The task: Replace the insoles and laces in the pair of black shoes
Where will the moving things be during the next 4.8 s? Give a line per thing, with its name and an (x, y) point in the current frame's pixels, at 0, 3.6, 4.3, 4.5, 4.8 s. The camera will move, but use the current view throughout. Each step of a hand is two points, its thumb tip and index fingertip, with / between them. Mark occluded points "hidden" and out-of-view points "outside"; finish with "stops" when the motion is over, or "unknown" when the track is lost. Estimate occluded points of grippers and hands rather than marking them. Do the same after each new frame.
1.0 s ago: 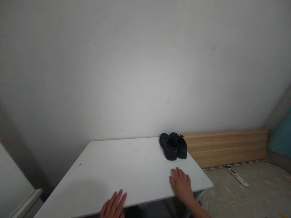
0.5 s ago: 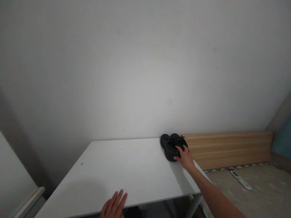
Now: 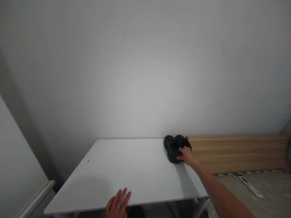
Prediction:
black shoe: (184, 145) (153, 178) stops
black shoe: (172, 149) (133, 184) (131, 194) stops
left hand: (121, 208)/(131, 193) (137, 180)/(137, 182) (138, 171)/(139, 170) (137, 164)/(141, 164) (135, 166)/(140, 163)
right hand: (179, 157)/(179, 152) (155, 168)/(154, 170) (154, 163)/(156, 164) (155, 163)/(156, 162) (154, 161)/(154, 161)

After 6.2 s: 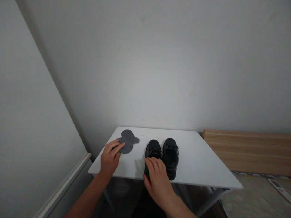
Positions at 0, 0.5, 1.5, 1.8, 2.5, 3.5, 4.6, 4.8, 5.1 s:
black shoe: (170, 157) (170, 157) (171, 160) (172, 161) (162, 158) (162, 158) (159, 162) (160, 162) (159, 160)
black shoe: (153, 154) (153, 154) (148, 156) (139, 156) (137, 158) stops
gray insole: (132, 140) (127, 142) stops
black shoelace: (171, 148) (171, 148) (171, 152) (171, 153) (166, 154) (164, 157) (165, 165) (170, 161) (167, 163)
black shoelace: (154, 150) (154, 150) (149, 147) (141, 147) stops
left hand: (119, 149)/(125, 144) (111, 154)/(117, 146) (150, 174)/(155, 164) (137, 172)/(143, 161) (174, 178)/(172, 176) (165, 167)/(164, 165) (157, 164)/(165, 163) (155, 164)/(165, 163) (155, 164)/(166, 165)
right hand: (148, 175)/(145, 160) (157, 174)/(160, 162) (173, 179)/(169, 171) (172, 181)/(167, 175) (171, 152)/(171, 155) (163, 155)/(164, 160) (165, 154)/(167, 167) (175, 148)/(173, 164) (175, 158)/(167, 171)

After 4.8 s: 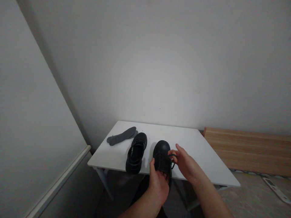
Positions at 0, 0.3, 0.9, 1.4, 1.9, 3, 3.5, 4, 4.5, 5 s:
black shoe: (163, 160) (163, 160) (164, 163) (164, 163) (164, 164) (165, 166) (165, 164) (164, 164) (162, 159) (168, 166)
black shoelace: (172, 158) (170, 161) (188, 164) (174, 164) (167, 162) (171, 168) (181, 147) (170, 167) (163, 164) (186, 159)
left hand: (155, 159)/(165, 159) (155, 159)/(166, 162) (156, 160)/(167, 159) (158, 164)/(167, 162) (158, 165)/(166, 162) (157, 165)/(165, 164) (157, 163)/(165, 163) (158, 164)/(166, 163) (159, 164)/(165, 162) (158, 165)/(167, 165)
right hand: (176, 145)/(174, 161) (177, 156)/(167, 168) (215, 206)/outside (187, 153)/(187, 160) (167, 161)/(166, 162) (169, 159)/(173, 170) (188, 150)/(180, 147) (170, 165)/(169, 169) (161, 162)/(159, 162) (195, 145)/(190, 167)

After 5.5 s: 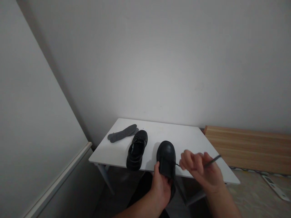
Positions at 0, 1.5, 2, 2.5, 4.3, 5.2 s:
black shoe: (166, 163) (165, 161) (162, 157) (162, 158) (159, 162) (125, 125)
gray insole: (123, 133) (123, 133) (123, 133) (123, 133) (124, 130) (115, 128)
gray insole: (126, 134) (126, 134) (126, 134) (126, 134) (126, 131) (118, 128)
black shoelace: (200, 167) hidden (168, 158) (170, 140) (113, 130) (106, 128)
left hand: (159, 162)/(168, 161) (161, 158)/(165, 159) (164, 160)/(168, 159) (158, 151)/(164, 152) (120, 137)/(117, 132) (116, 136)/(112, 134)

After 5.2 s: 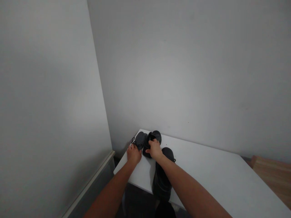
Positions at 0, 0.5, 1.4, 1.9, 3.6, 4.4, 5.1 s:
black shoe: (153, 140) (157, 140) (162, 146) stops
black shoe: (162, 177) (162, 177) (168, 178) (171, 177) (181, 189) (184, 194) (181, 193)
gray insole: (140, 141) (143, 141) (147, 149) stops
black shoelace: (134, 140) (139, 140) (143, 143) stops
black shoelace: hidden hidden (173, 173) (173, 175) (194, 213) (201, 209) (200, 202)
left hand: (140, 150)/(136, 146) (144, 150)/(141, 145) (161, 167)/(167, 160) (170, 167)/(171, 167) (190, 209)/(189, 202) (191, 215)/(196, 207) (196, 211)/(192, 202)
right hand: (148, 152)/(149, 146) (153, 150)/(155, 140) (175, 187)/(179, 181) (177, 182)/(172, 179) outside outside outside

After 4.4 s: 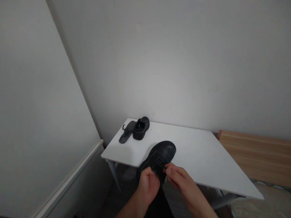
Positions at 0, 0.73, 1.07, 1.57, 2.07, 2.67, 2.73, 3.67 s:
black shoelace: (163, 167) (159, 161) (161, 165) (161, 166) (161, 169) (171, 167) (175, 172) (167, 171)
left hand: (156, 172)/(160, 167) (162, 170)/(160, 165) (161, 173)/(159, 161) (162, 174)/(162, 166) unknown
right hand: (166, 170)/(167, 181) outside (163, 165)/(161, 162) (164, 165)/(163, 161) (162, 173)/(165, 176) (175, 173)/(167, 172) (180, 182)/(170, 184) (195, 169)/(186, 167)

